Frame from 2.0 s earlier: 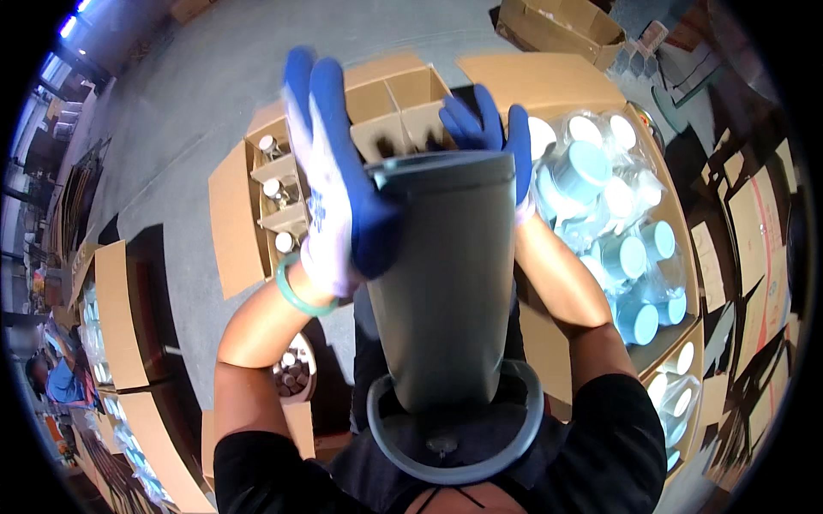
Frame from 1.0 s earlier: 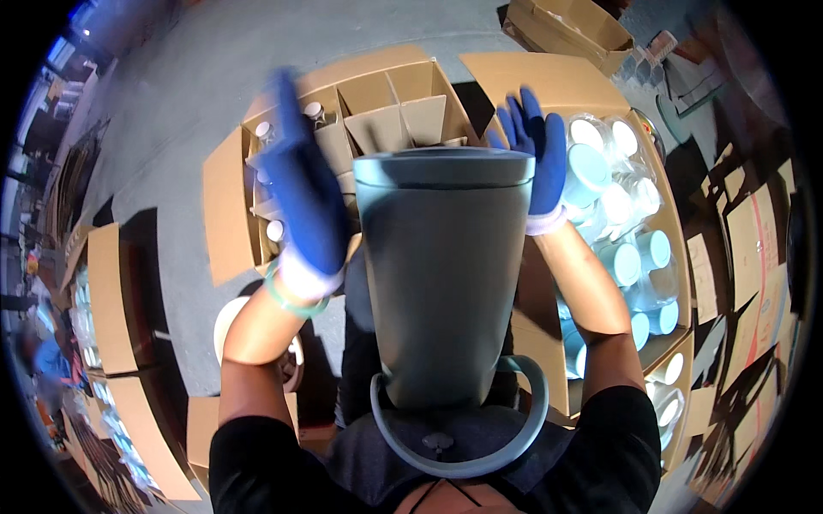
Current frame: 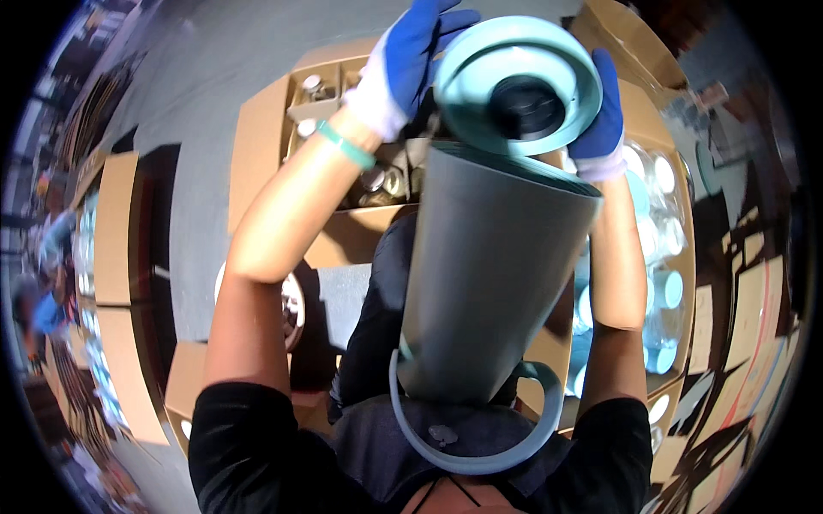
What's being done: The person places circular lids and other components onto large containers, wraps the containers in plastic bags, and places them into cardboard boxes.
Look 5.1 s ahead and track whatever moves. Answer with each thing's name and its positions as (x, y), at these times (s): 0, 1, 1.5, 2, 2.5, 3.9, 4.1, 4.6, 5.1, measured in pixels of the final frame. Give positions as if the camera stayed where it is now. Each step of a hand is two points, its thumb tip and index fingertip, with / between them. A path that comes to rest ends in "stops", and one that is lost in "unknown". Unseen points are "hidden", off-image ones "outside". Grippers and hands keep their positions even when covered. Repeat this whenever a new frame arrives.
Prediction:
light blue thermos body with handle: (486, 276) (482, 281) (482, 281) (473, 288) (476, 276) (483, 309) (483, 309) (483, 309) (490, 300)
round light blue threaded base lid: (517, 87) (485, 105) (509, 116) (532, 128) (510, 121) hidden hidden (685, 7) (568, 167)
silver glass vacuum liner: hidden (406, 2) (550, 80) (537, 138) (522, 193) hidden hidden hidden hidden
left hand: (446, 24)/(468, 27) outside (439, 62)/(450, 25) (468, 172)/(500, 165) (473, 170)/(507, 152) outside (533, 16)/outside (516, 51)/outside (435, 65)/(474, 42)
right hand: (578, 89)/(563, 69) (553, 91)/(515, 71) (609, 124)/(564, 102) (579, 125)/(552, 122) (511, 131)/(510, 128) unknown

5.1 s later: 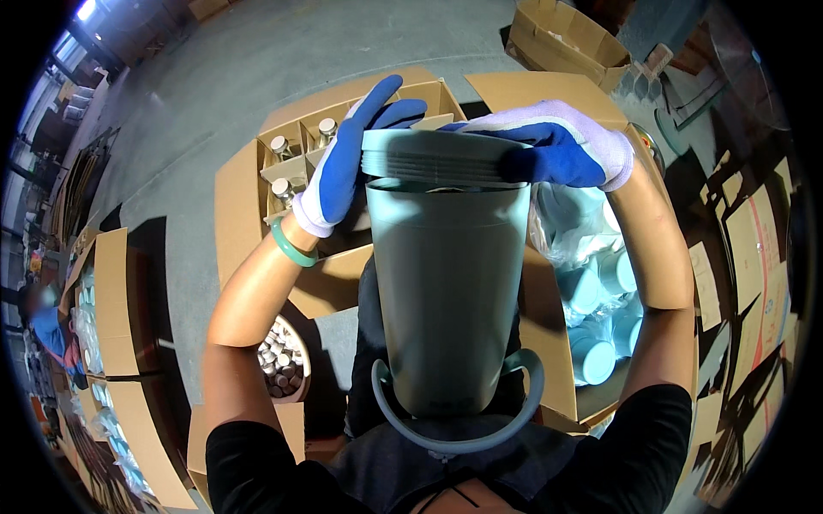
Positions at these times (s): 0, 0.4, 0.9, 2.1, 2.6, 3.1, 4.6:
light blue thermos body with handle: (447, 296) (449, 290) (450, 287) (466, 296) (454, 294) (441, 293) (444, 291)
round light blue threaded base lid: (445, 157) (451, 174) (459, 167) (475, 186) (454, 177) (438, 183) (448, 181)
left hand: (359, 110)/(393, 81) (384, 152)/(408, 130) (352, 124)/(412, 124) (412, 165)/(420, 153) (377, 146)/(410, 158) (389, 158)/(413, 150) (389, 142)/(435, 142)
right hand: (504, 168)/(464, 129) (516, 150)/(468, 147) (525, 114)/(465, 132) (533, 158)/(497, 161) (497, 159)/(475, 153) (521, 136)/(465, 146) (484, 196)/(442, 150)

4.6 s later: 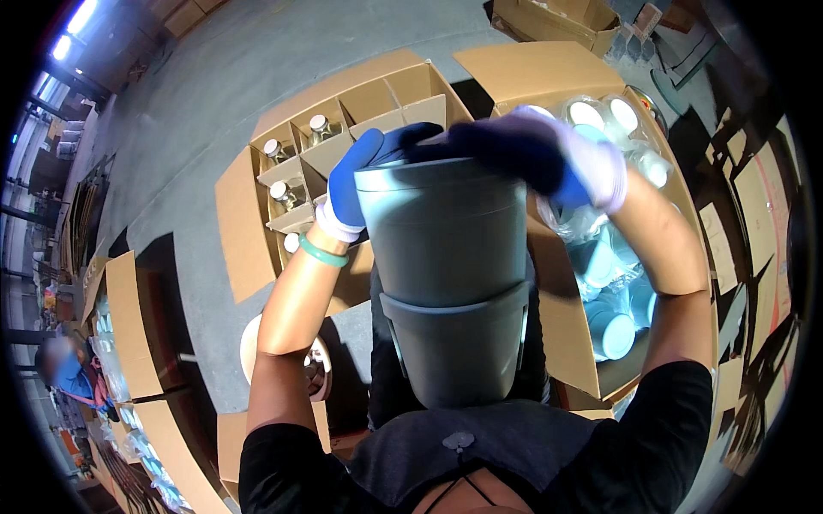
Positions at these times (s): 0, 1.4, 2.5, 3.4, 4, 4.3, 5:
light blue thermos body with handle: (447, 283) (488, 288) (343, 338) (444, 293) (427, 293) (430, 294) (453, 303)
round light blue threaded base lid: (431, 173) (529, 185) (227, 267) (403, 134) (375, 135) (380, 133) (403, 145)
clear plastic bag: hidden hidden hidden (602, 406) (608, 421) (605, 402) (657, 395)
left hand: (375, 133)/(424, 126) (386, 171)/(433, 172) (225, 261)/(224, 230) (335, 150)/(335, 120) (311, 154)/(315, 126) (319, 153)/(325, 126) (346, 153)/(353, 135)
right hand: (479, 180)/(428, 136) (506, 193)/(471, 171) (519, 217)/(515, 190) (630, 394)/(634, 394) (617, 410)/(619, 402) (598, 405)/(595, 406) (692, 373)/(692, 357)

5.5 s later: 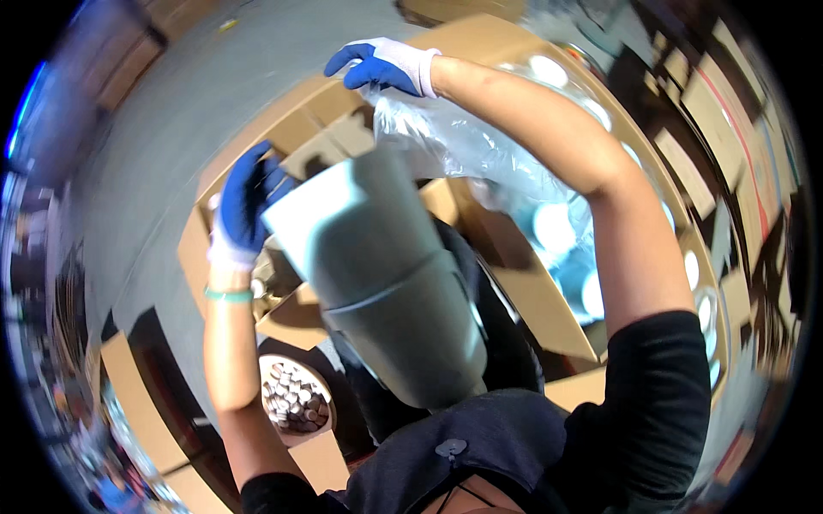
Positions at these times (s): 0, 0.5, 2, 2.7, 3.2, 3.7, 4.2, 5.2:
light blue thermos body with handle: (386, 283) (392, 281) (316, 431) (367, 329) (455, 244) hidden hidden hidden
round light blue threaded base lid: (328, 184) (350, 183) hidden hidden hidden hidden hidden hidden
clear plastic bag: (457, 144) (343, 139) (403, 390) (452, 351) (459, 342) hidden hidden hidden
light blue thermos in plastic wrap: (504, 131) (504, 131) (504, 131) (504, 131) (504, 143) (503, 153) (501, 185) (479, 177)
left hand: (249, 168)/(263, 157) (295, 166)/(288, 163) outside (261, 270)/(233, 197) (442, 118)/(456, 28) (542, 127)/(531, 100) (535, 198)/(533, 173) (547, 191)/(539, 199)
right hand: (350, 88)/(332, 81) (378, 120)/(355, 97) (377, 383)/(316, 352) (558, 284)/(536, 246) (537, 294)/(533, 257) unknown

